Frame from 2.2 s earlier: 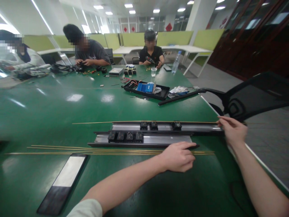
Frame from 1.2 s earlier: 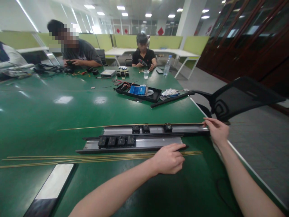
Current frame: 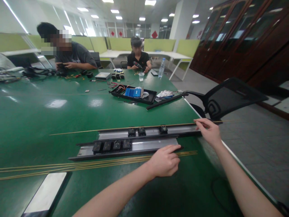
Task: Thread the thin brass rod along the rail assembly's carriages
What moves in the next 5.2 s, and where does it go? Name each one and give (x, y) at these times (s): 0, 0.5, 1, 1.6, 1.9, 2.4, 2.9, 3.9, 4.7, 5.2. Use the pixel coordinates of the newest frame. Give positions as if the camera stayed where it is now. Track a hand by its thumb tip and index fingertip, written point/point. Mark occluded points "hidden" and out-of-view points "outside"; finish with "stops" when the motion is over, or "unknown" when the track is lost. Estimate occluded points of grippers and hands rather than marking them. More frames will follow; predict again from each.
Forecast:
right hand: (196, 122)/(194, 121) (186, 124)/(182, 123) (174, 126)/(171, 124) (171, 124)/(168, 122) (168, 124)/(166, 120) (165, 125)/(164, 125) stops

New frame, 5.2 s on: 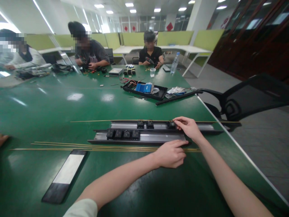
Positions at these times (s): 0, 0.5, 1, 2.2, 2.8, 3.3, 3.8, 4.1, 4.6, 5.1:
left hand: (184, 159)/(183, 158) (177, 164)/(181, 160) (176, 162)/(179, 158) (173, 158)/(182, 157) (175, 160)/(179, 158) stops
right hand: (174, 121)/(173, 121) (173, 122)/(173, 121) (173, 121)/(172, 121) (173, 121)/(172, 121) (174, 122)/(174, 121) (176, 122)/(176, 121) (177, 122)/(178, 122) (179, 122)/(180, 122) (181, 123)/(181, 121) (183, 123)/(184, 122)

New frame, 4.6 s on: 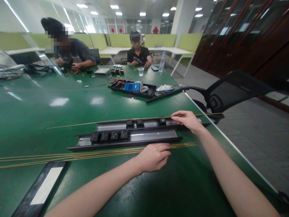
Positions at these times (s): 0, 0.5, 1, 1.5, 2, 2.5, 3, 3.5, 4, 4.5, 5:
right hand: (171, 118)/(171, 117) (173, 117)/(173, 117) (175, 117)/(175, 117) (176, 117)/(176, 116) (177, 117)/(178, 116) (179, 117)/(179, 116) (180, 117)/(181, 117) (181, 117)/(181, 117) (183, 117)/(183, 116) (184, 116)/(184, 116) (186, 116)/(185, 116)

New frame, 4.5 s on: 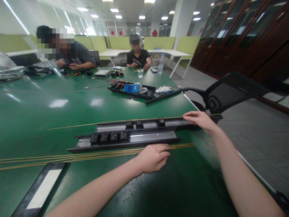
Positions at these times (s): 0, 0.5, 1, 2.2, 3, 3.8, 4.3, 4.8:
right hand: (183, 117)/(183, 117) (185, 117)/(184, 117) (186, 117)/(185, 116) (192, 116)/(191, 116) (196, 116)/(196, 115) (200, 116)/(200, 114) (205, 114)/(206, 112) (187, 113)/(186, 111)

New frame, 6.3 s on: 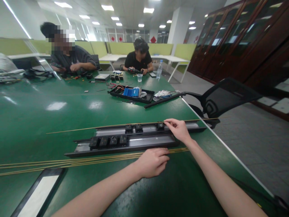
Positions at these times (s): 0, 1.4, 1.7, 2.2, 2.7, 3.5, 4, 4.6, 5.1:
right hand: (165, 122)/(164, 123) (166, 123)/(166, 122) (168, 123)/(166, 122) (170, 123)/(169, 122) (174, 122)/(173, 121) (179, 122)/(178, 121) (183, 121)/(182, 121) (190, 121)/(189, 120) (195, 121)/(194, 120)

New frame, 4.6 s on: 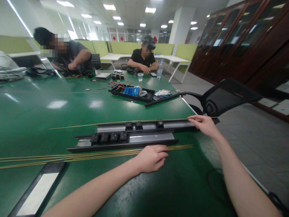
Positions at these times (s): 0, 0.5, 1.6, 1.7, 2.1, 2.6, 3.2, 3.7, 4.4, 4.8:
left hand: (165, 159)/(169, 158) (165, 160)/(168, 158) (165, 159)/(168, 157) (164, 159)/(168, 157) (165, 160)/(168, 158) (165, 160)/(168, 157) (165, 160)/(168, 157) (153, 167)/(159, 162) (148, 167)/(153, 163) (148, 168)/(153, 163)
right hand: (189, 119)/(188, 119) (194, 119)/(194, 119) (203, 119)/(201, 118) (203, 118)/(202, 117) (196, 113)/(195, 112) (166, 119)/(165, 117) (163, 120)/(163, 121) stops

